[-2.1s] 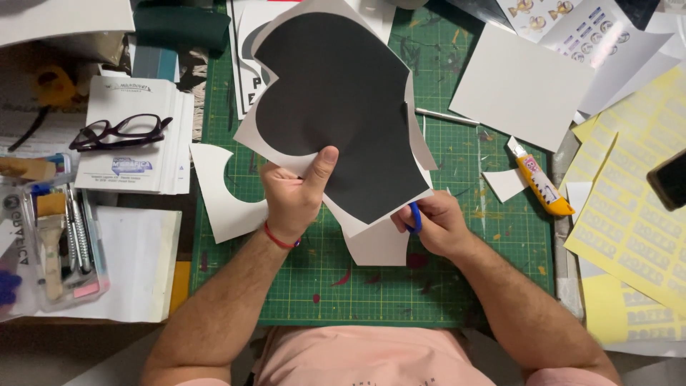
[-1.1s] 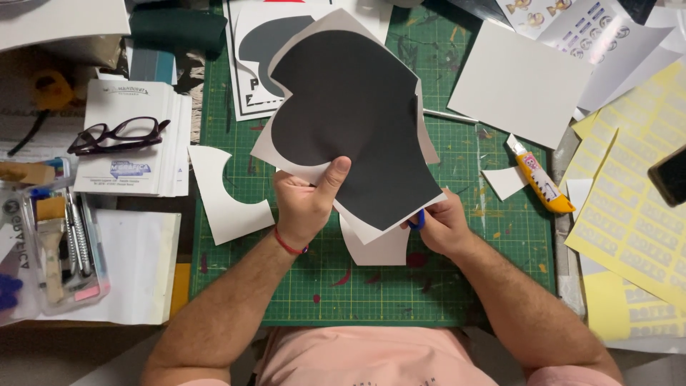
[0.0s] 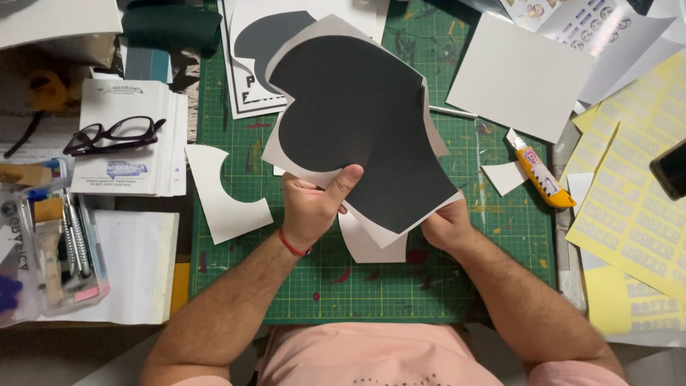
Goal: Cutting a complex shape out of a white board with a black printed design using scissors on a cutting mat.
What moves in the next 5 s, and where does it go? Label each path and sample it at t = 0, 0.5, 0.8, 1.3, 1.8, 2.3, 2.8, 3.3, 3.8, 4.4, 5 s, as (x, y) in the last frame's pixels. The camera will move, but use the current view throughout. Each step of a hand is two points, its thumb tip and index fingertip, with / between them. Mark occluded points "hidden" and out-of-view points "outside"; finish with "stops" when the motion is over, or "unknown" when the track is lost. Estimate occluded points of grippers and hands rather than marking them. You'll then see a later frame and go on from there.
white board with black printed shape: (359, 129) (365, 133) (367, 136) (377, 145) (375, 142) (384, 150) (375, 141) (382, 183) (374, 167) (332, 125) (334, 127)
blue-handled scissors: hidden hidden hidden (435, 97) (435, 96) (442, 96) (470, 131) (486, 139) (481, 137) (413, 169) (411, 168)
left hand: (352, 178)/(345, 165) (356, 182)/(349, 164) (368, 180)/(352, 210) (377, 188)/(367, 167) (371, 191)/(362, 171) (383, 193)/(371, 177) (352, 180)/(358, 164) (354, 157)/(346, 171) (361, 182)/(348, 124) (315, 151)/(272, 92) (319, 153)/(278, 95)
right hand: (418, 195)/(406, 195) (443, 208)/(433, 203) (436, 211)/(427, 203) (438, 210)/(429, 198) (444, 208)/(436, 192) (436, 177)/(428, 151) (459, 164)/(445, 127) (447, 176)/(451, 137) (440, 162)/(448, 131) (408, 201)/(388, 167) (406, 200)/(389, 167)

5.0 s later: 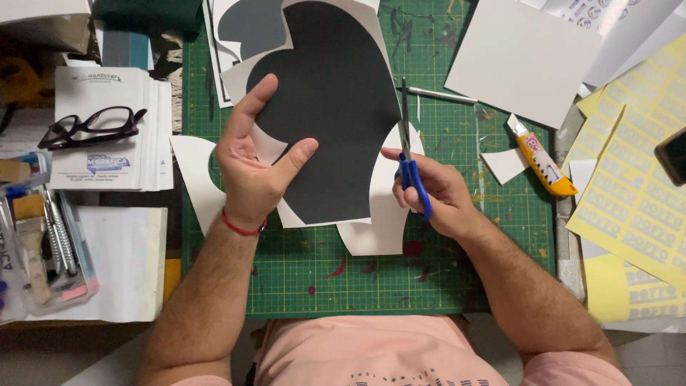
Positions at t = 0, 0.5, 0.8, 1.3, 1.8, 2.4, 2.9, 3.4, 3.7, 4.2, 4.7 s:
white board with black printed shape: (325, 114) (326, 114) (322, 113) (318, 113) (315, 113) (313, 114) (323, 120) (323, 120) (333, 129) (329, 128) (327, 127)
left hand: (309, 142)/(263, 79) (312, 144)/(268, 85) (311, 141)/(267, 85) (307, 142)/(264, 84) (304, 140)/(262, 85) (302, 140)/(260, 84) (307, 148)/(275, 86) (307, 148)/(275, 87) (316, 156)/(288, 94) (312, 155)/(286, 94) (311, 155)/(283, 93)
right hand: (403, 191)/(384, 156) (403, 190)/(385, 154) (404, 192)/(385, 156) (402, 192)/(384, 162) (401, 193)/(386, 163) (403, 193)/(389, 164) (403, 195)/(388, 164) (404, 195)/(388, 164) (410, 193)/(392, 171) (408, 193)/(392, 172) (408, 190)/(395, 164)

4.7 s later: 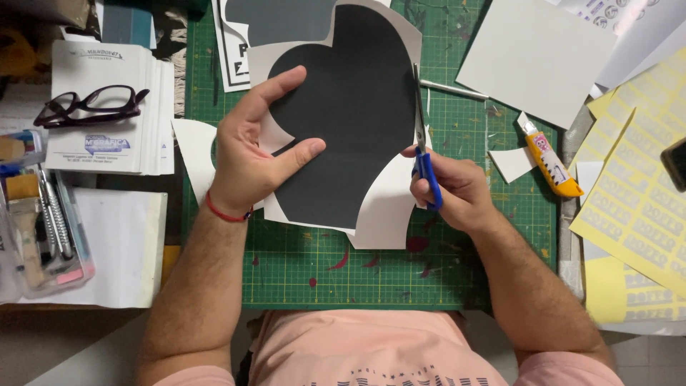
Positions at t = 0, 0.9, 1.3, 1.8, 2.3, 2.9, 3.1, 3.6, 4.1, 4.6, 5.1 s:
white board with black printed shape: (341, 115) (339, 119) (336, 120) (340, 128) (338, 127) (339, 135) (339, 137) (340, 144) (342, 152) (339, 154) (338, 160)
blue-handled scissors: (420, 144) (424, 139) (425, 140) (427, 139) (426, 139) (428, 138) (429, 139) (430, 138) (432, 138) (434, 139) (439, 143)
left hand: (322, 142)/(297, 76) (320, 144)/(302, 77) (318, 144)/(302, 77) (320, 149)/(308, 84) (319, 149)/(307, 84) (320, 155)/(314, 90) (319, 156)/(313, 92) (320, 159)/(319, 98) (322, 165)/(327, 106) (320, 165)/(326, 108) (317, 170)/(327, 113)
right hand: (418, 183)/(405, 157) (425, 183)/(416, 148) (428, 181)/(420, 146) (432, 181)/(423, 146) (432, 183)/(425, 145) (434, 181)/(428, 145) (435, 180)/(426, 146) (437, 179)/(420, 153) (441, 179)/(422, 151) (444, 180)/(424, 154) (456, 185)/(439, 152)

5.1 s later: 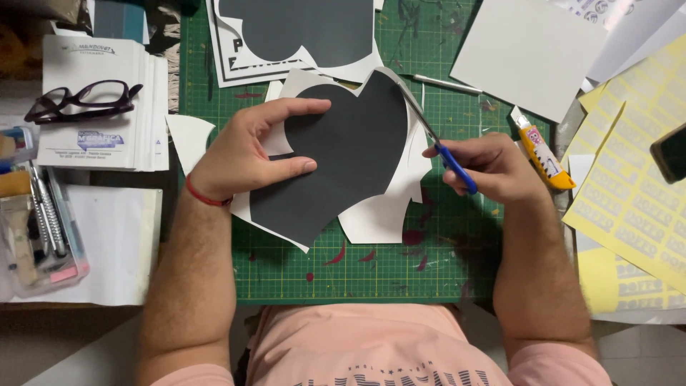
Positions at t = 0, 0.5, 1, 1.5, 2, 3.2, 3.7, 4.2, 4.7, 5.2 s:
white board with black printed shape: (334, 153) (337, 158) (337, 160) (345, 60) (336, 72) (339, 80) (326, 78) (317, 79) (313, 77) (306, 73)
blue-handled scissors: (434, 137) (435, 140) (440, 142) (473, 107) (456, 111) (457, 111) (450, 112) (446, 116) (444, 118) (449, 114)
left hand: (313, 164)/(322, 107) (316, 167)/(331, 112) (317, 171)/(332, 113) (276, 82)/(255, 55) (247, 78)/(229, 59) (249, 78)/(232, 53) (236, 71)/(220, 47) (227, 66)/(214, 44) (224, 62)/(210, 39) (216, 58)/(207, 42)
right hand: (451, 178)/(435, 146) (449, 178)/(430, 149) (459, 178)/(435, 157) (465, 150)/(455, 125) (441, 151)/(426, 123) (450, 151)/(434, 122) (444, 154)/(428, 125) (443, 158)/(434, 126) (444, 158)/(437, 124) (446, 156)/(442, 123)

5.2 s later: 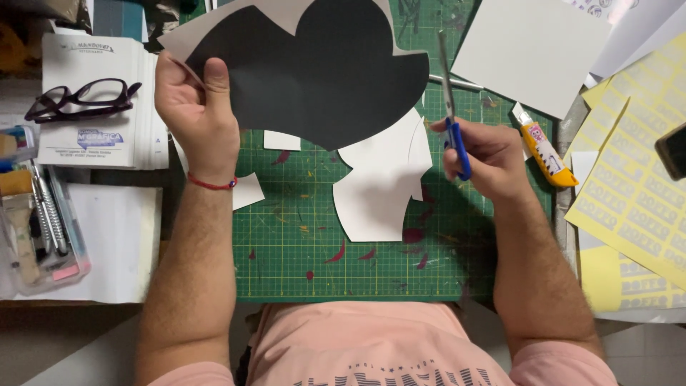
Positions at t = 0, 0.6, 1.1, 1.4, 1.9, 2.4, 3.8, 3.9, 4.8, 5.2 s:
white board with black printed shape: (307, 71) (283, 38) (296, 47) (320, 58) (310, 50) (348, 68) (517, 64) (460, 70) (421, 77) (406, 94)
blue-handled scissors: (450, 112) (397, 155) (468, 88) (520, 74) (473, 91) (492, 101) (553, 159) stops
left hand: (216, 56)/(206, 40) (185, 67)/(203, 86) (197, 65)/(211, 75) (225, 79)/(216, 48) (210, 83)/(228, 73) (247, 92)/(256, 74) (416, 227)/(399, 162) (411, 227)/(399, 159) (434, 302)/(455, 253) (413, 289)/(423, 289)
right hand: (448, 154)/(444, 121) (413, 179)/(395, 134) (461, 117)/(481, 73) (466, 106)/(492, 72) (462, 145)/(481, 83) (490, 115)/(490, 116) (489, 105)/(471, 127) (461, 104)/(446, 132) (447, 100)/(441, 123) (430, 115)/(422, 128)

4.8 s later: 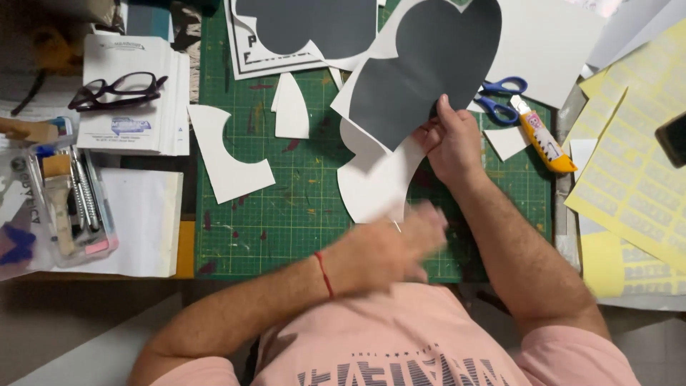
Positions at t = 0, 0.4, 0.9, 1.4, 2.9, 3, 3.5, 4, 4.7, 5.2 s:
white board with black printed shape: (420, 66) (407, 84) (395, 111) (323, 55) (487, 211) (525, 207) (468, 159) (400, 120) (350, 65) (321, 56)
large white lobed cut-out shape: (378, 177) (378, 177) (378, 177) (378, 177) (378, 177) (385, 149) (394, 146) (385, 174) stops
left hand: (431, 278)/(451, 231) (411, 264)/(420, 264) (359, 126)/(353, 122) (346, 112)/(339, 151) (398, 177)/(354, 127) (416, 195)/(351, 119) (379, 216)/(377, 132) (339, 123)/(330, 99) (362, 157)/(312, 93) (348, 137)/(307, 81)
right hand: (444, 87)/(440, 110) (430, 104)/(423, 116) (427, 117)/(423, 128) (495, 109)/(491, 87) (572, 163)/(564, 165) (581, 150)/(587, 148) (536, 101)/(543, 89) (479, 107)/(504, 66) (409, 150)/(413, 124) (512, 118)/(497, 90)

